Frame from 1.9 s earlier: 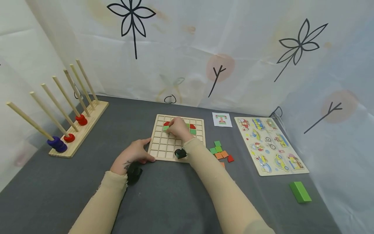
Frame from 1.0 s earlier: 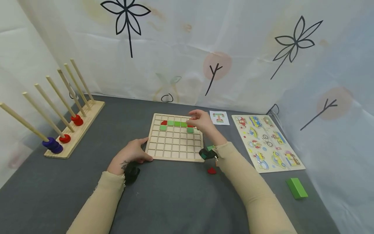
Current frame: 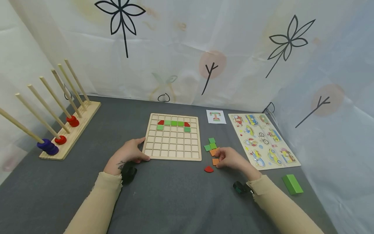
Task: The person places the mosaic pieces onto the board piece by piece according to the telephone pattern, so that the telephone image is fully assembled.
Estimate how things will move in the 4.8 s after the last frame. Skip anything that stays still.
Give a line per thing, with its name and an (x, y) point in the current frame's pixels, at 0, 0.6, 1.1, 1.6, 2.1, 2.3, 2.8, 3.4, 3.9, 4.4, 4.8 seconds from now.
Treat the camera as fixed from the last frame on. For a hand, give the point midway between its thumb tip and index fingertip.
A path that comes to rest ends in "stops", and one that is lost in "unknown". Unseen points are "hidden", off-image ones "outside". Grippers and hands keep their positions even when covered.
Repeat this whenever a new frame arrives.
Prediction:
orange square tile: (216, 162) (209, 134) (187, 120) (176, 126) (173, 128) stops
orange square tile: (219, 150) (219, 150) (219, 150) (219, 150) (219, 150) (219, 150) (219, 150) (219, 150) (218, 151) (220, 142) (205, 130)
right hand: (216, 163) (208, 137) (185, 120) (175, 127) (172, 129) (172, 128) (191, 119) (219, 148) (219, 153) (221, 145) (205, 132)

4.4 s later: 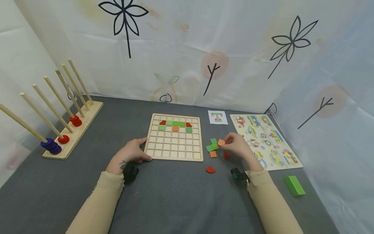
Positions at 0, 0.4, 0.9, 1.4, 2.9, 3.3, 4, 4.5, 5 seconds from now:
orange square tile: (221, 142) (207, 130) (182, 129) (177, 134) stops
orange square tile: (213, 154) (213, 154) (213, 154) (213, 154) (213, 154) (213, 154) (213, 150) (191, 137) (177, 139)
right hand: (222, 146) (207, 132) (182, 129) (176, 134) (216, 152) (215, 155) (214, 153) (191, 139) (176, 140)

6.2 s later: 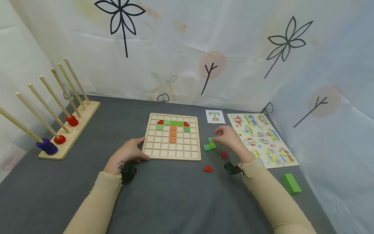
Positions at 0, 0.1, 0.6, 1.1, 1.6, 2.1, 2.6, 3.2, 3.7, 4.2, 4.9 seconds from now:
red quarter-circle tile: (224, 155) (224, 155) (224, 150) (224, 146) (194, 131) (180, 138) stops
red quarter-circle tile: (208, 169) (208, 169) (208, 169) (208, 169) (208, 169) (208, 169) (208, 169) (208, 169) (208, 169) (207, 169) (191, 149)
right hand: (212, 137) (219, 142) (223, 157) (225, 150) (192, 134) (181, 139) (179, 140) (181, 136) (202, 151) (206, 171) (185, 153)

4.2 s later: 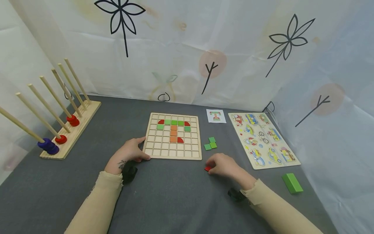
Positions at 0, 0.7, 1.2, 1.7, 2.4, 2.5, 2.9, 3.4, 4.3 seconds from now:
red quarter-circle tile: (208, 168) (192, 149) (168, 134) (165, 139) stops
right hand: (207, 170) (186, 153) (166, 136) (164, 139) (165, 138) (165, 136) (190, 124) (212, 140) (208, 144)

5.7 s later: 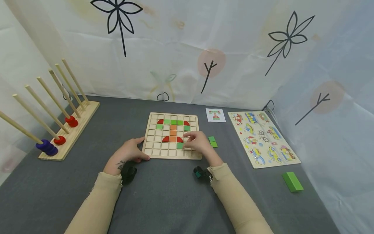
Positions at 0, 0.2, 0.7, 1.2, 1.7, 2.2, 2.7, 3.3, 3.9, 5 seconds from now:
lime green square tile: (214, 144) (214, 144) (213, 144) (213, 145) (206, 133) (184, 131) (173, 143) (172, 146) stops
green square tile: (212, 138) (212, 138) (212, 138) (212, 138) (212, 138) (212, 138) (212, 138) (212, 138) (210, 138) (196, 129)
right hand: (182, 141) (195, 135) (214, 142) (214, 147) (207, 136) (184, 133) (172, 145) (178, 138) (209, 137) (195, 130)

